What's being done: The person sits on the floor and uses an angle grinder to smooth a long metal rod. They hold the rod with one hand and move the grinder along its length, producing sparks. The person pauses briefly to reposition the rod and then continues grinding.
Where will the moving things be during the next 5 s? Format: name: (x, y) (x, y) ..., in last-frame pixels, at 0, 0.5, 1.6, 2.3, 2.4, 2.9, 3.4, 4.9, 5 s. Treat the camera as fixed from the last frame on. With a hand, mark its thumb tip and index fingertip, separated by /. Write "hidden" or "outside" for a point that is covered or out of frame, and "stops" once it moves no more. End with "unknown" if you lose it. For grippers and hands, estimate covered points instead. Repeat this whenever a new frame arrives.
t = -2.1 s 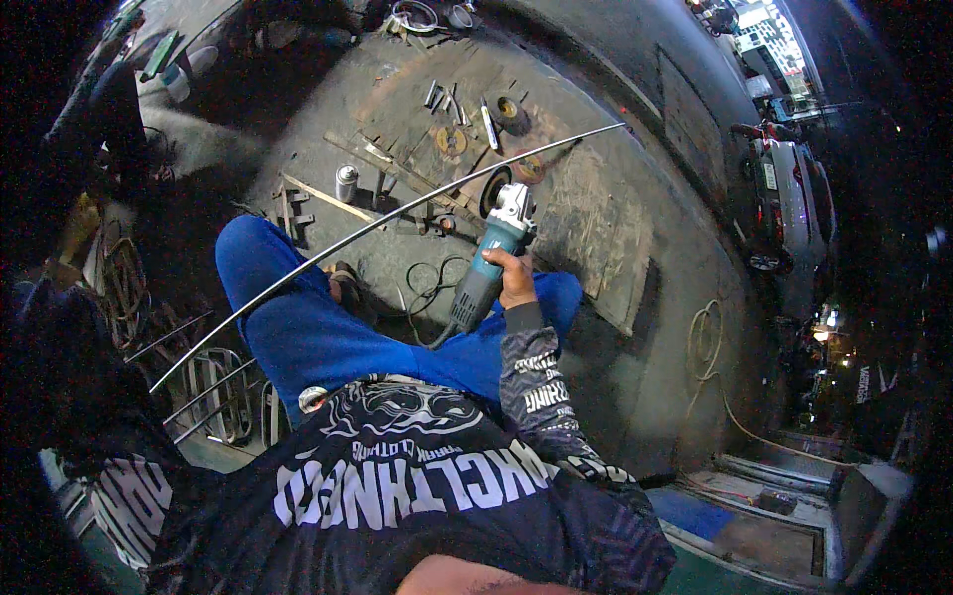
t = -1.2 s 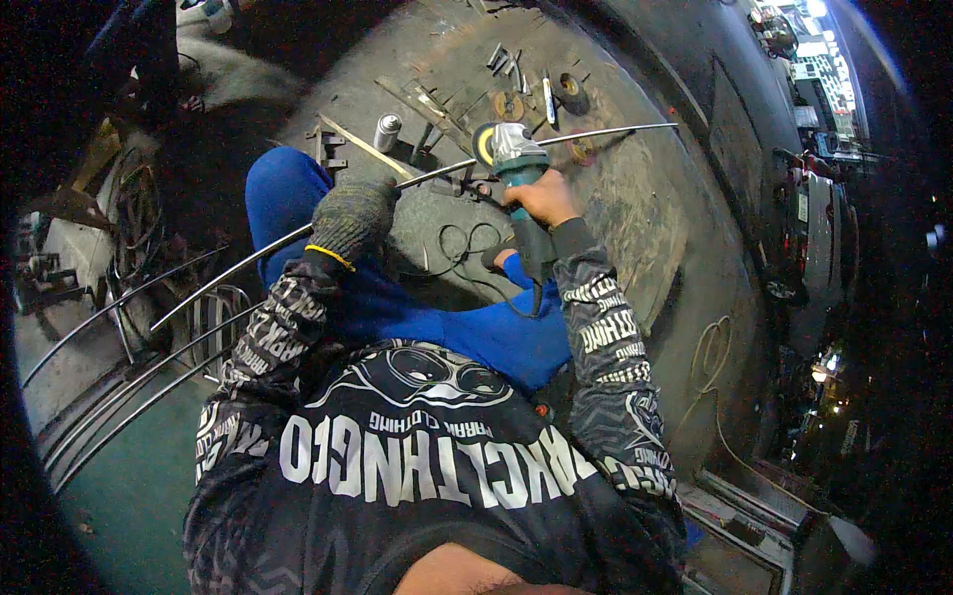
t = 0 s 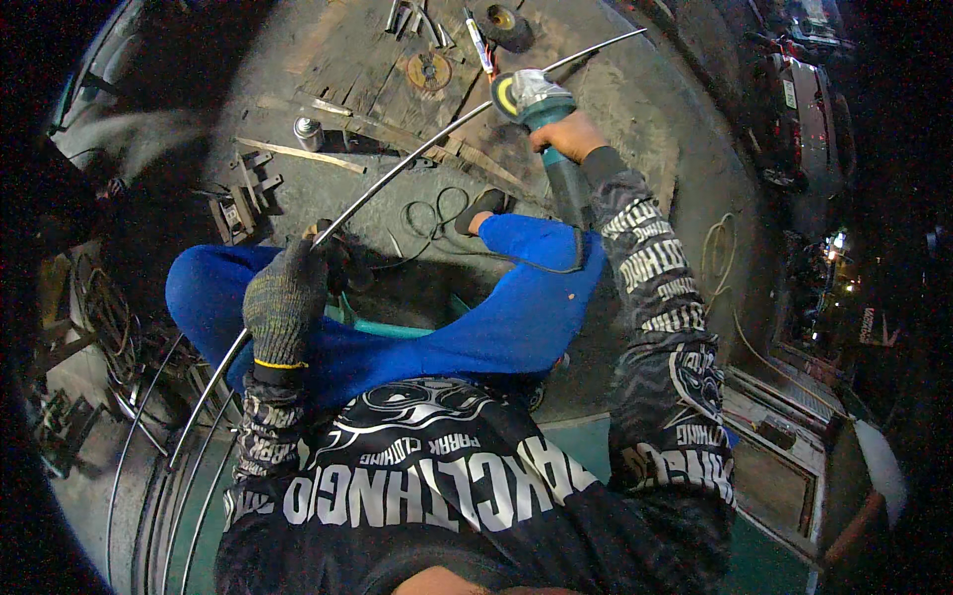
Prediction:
teal angle grinder: (551, 122) (595, 87) (609, 69) (528, 99) (510, 102) (456, 134) (442, 144) (626, 67) (621, 66)
long metal rod: (417, 155) (432, 142) (426, 147) (406, 144) (406, 144) (387, 155) (372, 161) (440, 132) (437, 132)
left hand: (321, 261)/(307, 254) (313, 266)/(297, 265) (301, 275)/(289, 275) (319, 225)/(307, 230) (320, 225)/(307, 232) (325, 217)/(310, 221) (312, 227)/(298, 232) (276, 284)/(265, 280) (278, 278)/(268, 277)
right hand: (530, 145)/(549, 140) (580, 105)/(582, 107) (594, 80)/(595, 82) (505, 119)/(518, 107) (489, 122)/(506, 113) (437, 164)/(467, 145) (437, 178)/(467, 158) (609, 70)/(607, 73) (604, 71)/(605, 75)

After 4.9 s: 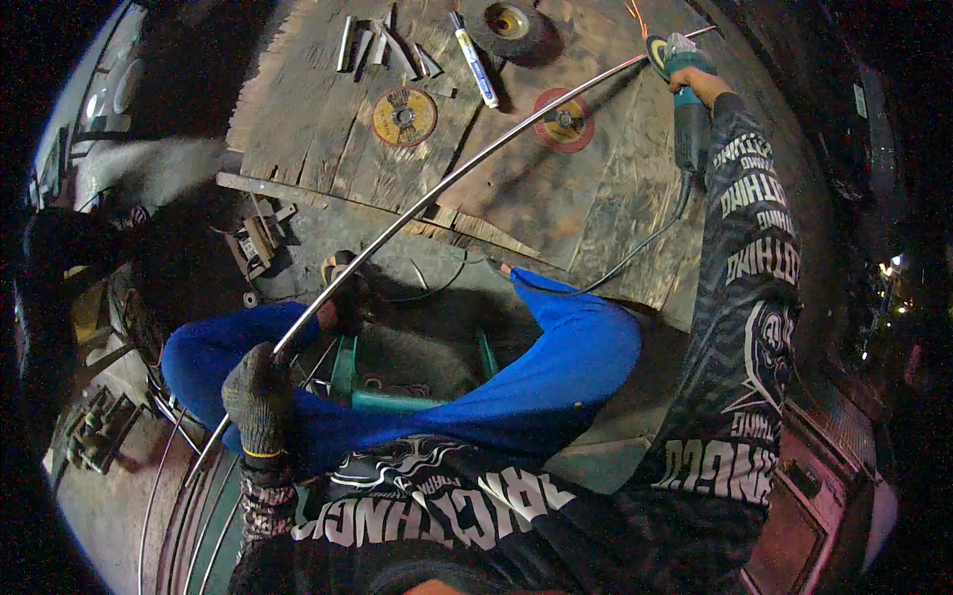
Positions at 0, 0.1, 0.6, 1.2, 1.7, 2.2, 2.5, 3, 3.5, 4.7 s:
teal angle grinder: (688, 80) (682, 80) (620, 106) (525, 148) (444, 198) (408, 215) (397, 213) (470, 214) (546, 170) (682, 71)
long metal rod: (444, 186) (438, 187) (398, 221) (368, 239) (363, 245) (346, 257) (343, 256) (366, 247) (381, 232) (421, 192)
left hand: (279, 358)/(268, 354) (280, 353)/(271, 352) (302, 336)/(291, 333) (313, 311)/(301, 309) (314, 309)/(303, 306) (313, 306)/(302, 304) (314, 300)/(303, 297) (315, 319)/(308, 303) (312, 328)/(297, 326) (277, 350)/(267, 355)
right hand: (667, 85)/(665, 86) (660, 87)/(662, 90) (592, 118)/(609, 104) (499, 182)/(533, 160) (429, 247)/(473, 207) (401, 266)/(444, 229) (391, 264)/(430, 227) (454, 261)/(495, 229) (530, 206)/(560, 193) (662, 83)/(656, 85)

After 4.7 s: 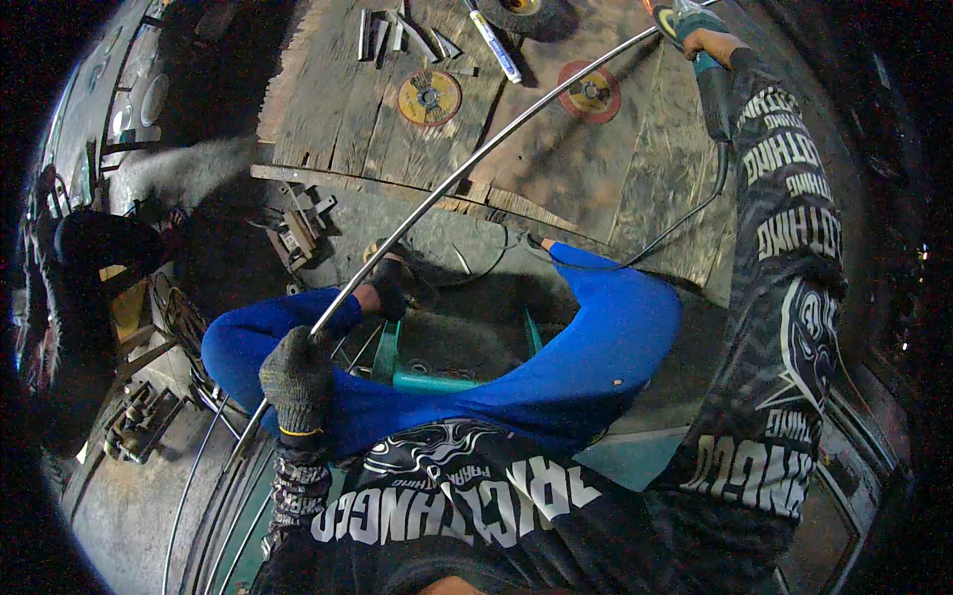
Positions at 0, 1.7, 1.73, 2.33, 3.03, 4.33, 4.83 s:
teal angle grinder: (703, 42) (471, 193) (465, 193) (486, 196) (601, 111) (692, 45) (617, 67)
long metal rod: (456, 176) (390, 228) (389, 229) (399, 216) (446, 174) (472, 154) (442, 170)
left hand: (318, 335)/(308, 340) (350, 289)/(336, 287) (350, 290)/(337, 288) (344, 296)/(339, 286) (347, 297)/(330, 309) (323, 320)/(313, 330) (347, 298)/(330, 304)
right hand: (685, 56)/(679, 58) (462, 229)/(500, 199) (458, 233)/(494, 203) (478, 243)/(517, 213) (584, 150)/(611, 136) (674, 58)/(673, 63) (594, 94)/(609, 80)

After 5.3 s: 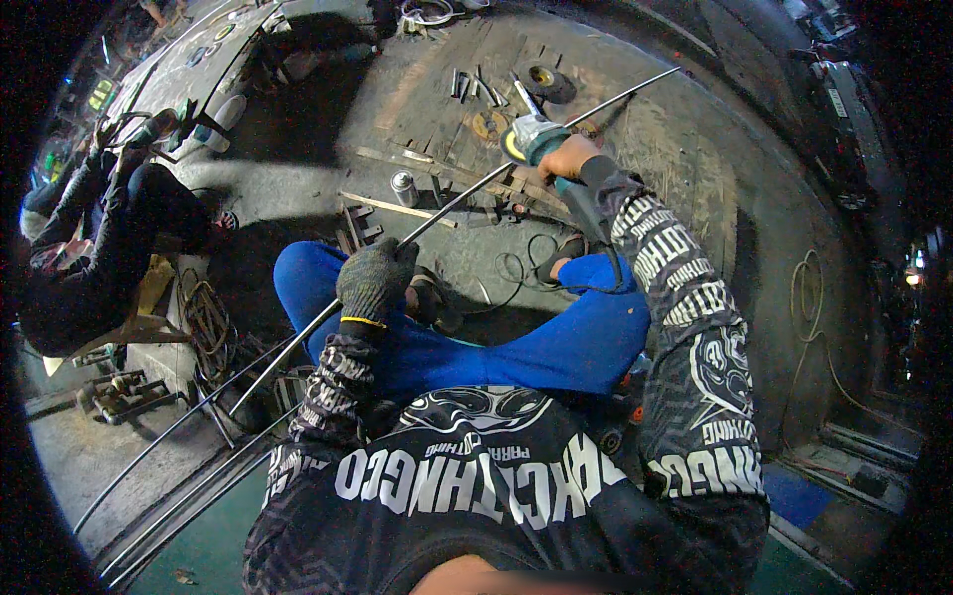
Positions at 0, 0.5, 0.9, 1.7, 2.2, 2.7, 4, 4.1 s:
teal angle grinder: (551, 152) (505, 178) (494, 185) (587, 160) (622, 137) (656, 117) (604, 151) (589, 154)
long metal rod: (468, 193) (453, 197) (445, 205) (488, 184) (503, 177) (505, 189) (476, 196) (474, 198)
left hand: (413, 248)/(394, 255) (412, 244)/(393, 253) (413, 243)/(394, 252) (409, 256)/(388, 270) (403, 265)/(383, 281) (377, 286)/(362, 294) (408, 260)/(388, 276) (415, 254)/(394, 270)
right hand: (538, 173)/(563, 163) (496, 207)/(522, 192) (488, 215)/(515, 200) (572, 180)/(592, 173) (607, 155)/(620, 152) (648, 128)/(645, 133) (585, 169)/(597, 166) (571, 174)/(586, 171)

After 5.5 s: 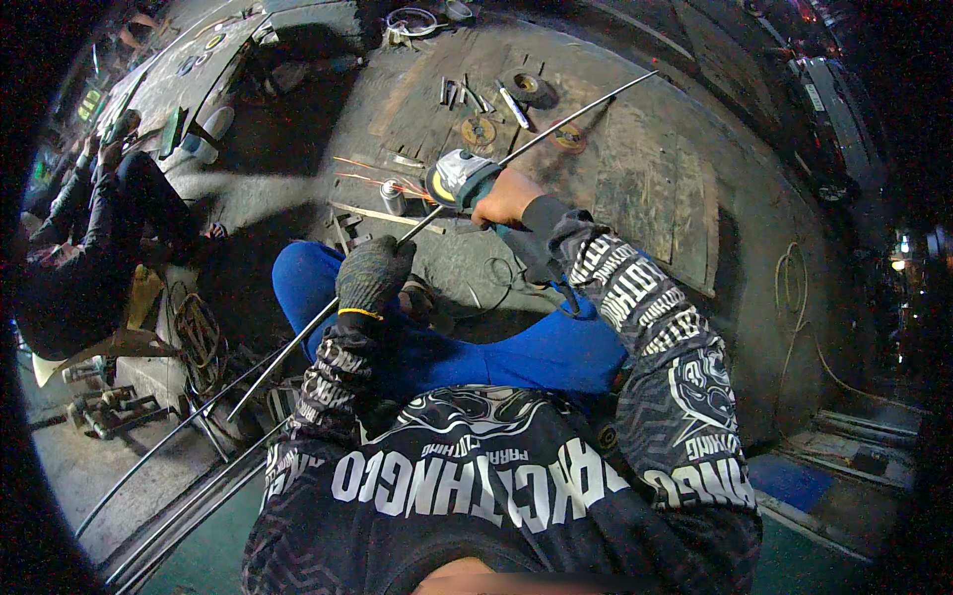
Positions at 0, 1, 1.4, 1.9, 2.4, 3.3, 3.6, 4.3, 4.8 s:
teal angle grinder: (484, 189) (590, 150) (606, 133) (649, 112) (628, 111) (539, 150) (504, 171) (491, 188) (560, 144)
long metal rod: (436, 213) (480, 188) (490, 181) (493, 189) (489, 179) (448, 195) (448, 200) (436, 206) (469, 187)
left hand: (409, 249)/(390, 255) (405, 263)/(384, 278) (397, 269)/(377, 284) (371, 279)/(357, 290) (375, 272)/(360, 287) (401, 252)/(380, 257) (392, 261)/(388, 258) (402, 247)/(384, 258) (399, 269)/(384, 267)
right hand: (476, 224)/(503, 208) (576, 173)/(590, 169) (596, 153)/(600, 150) (632, 119)/(630, 122) (618, 122)/(615, 125) (523, 178)/(544, 167) (493, 204)/(523, 183) (483, 218)/(508, 206) (546, 170)/(564, 165)

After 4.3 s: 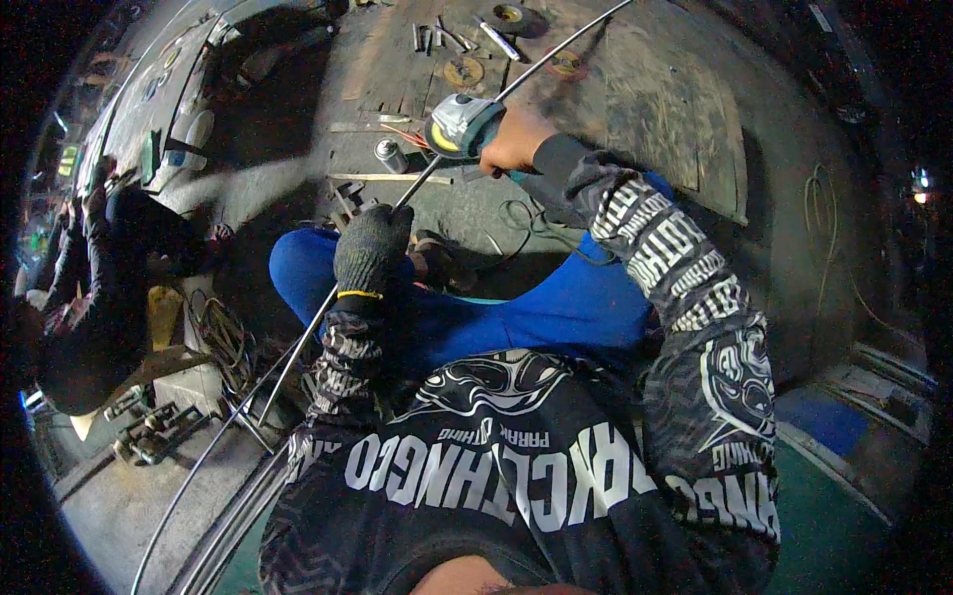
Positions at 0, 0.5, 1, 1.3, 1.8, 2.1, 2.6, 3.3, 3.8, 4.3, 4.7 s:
teal angle grinder: (488, 135) (557, 78) (615, 38) (633, 24) (616, 35) (612, 59) (566, 95) (532, 146) (579, 117) (623, 79) (642, 51)
long metal rod: (435, 164) (467, 138) (494, 117) (494, 121) (501, 114) (507, 125) (459, 166) (456, 174) (475, 156) (485, 145) (488, 148)
left hand: (406, 213)/(391, 227) (407, 236)/(392, 236) (391, 240)/(374, 257) (380, 249)/(366, 265) (394, 248)/(385, 259) (418, 230)/(406, 244) (425, 225)/(415, 239) (428, 224)/(420, 230) (429, 228)/(414, 235) (420, 235)/(405, 247) (407, 249)/(391, 262)
right hand: (485, 168)/(510, 152) (546, 107)/(565, 98) (605, 61)/(604, 61) (623, 44)/(623, 44) (606, 55)/(614, 49) (597, 81)/(609, 67) (560, 120)/(571, 105) (531, 172)/(557, 151) (571, 142)/(588, 131) (609, 99)/(623, 88) (636, 63)/(636, 65)

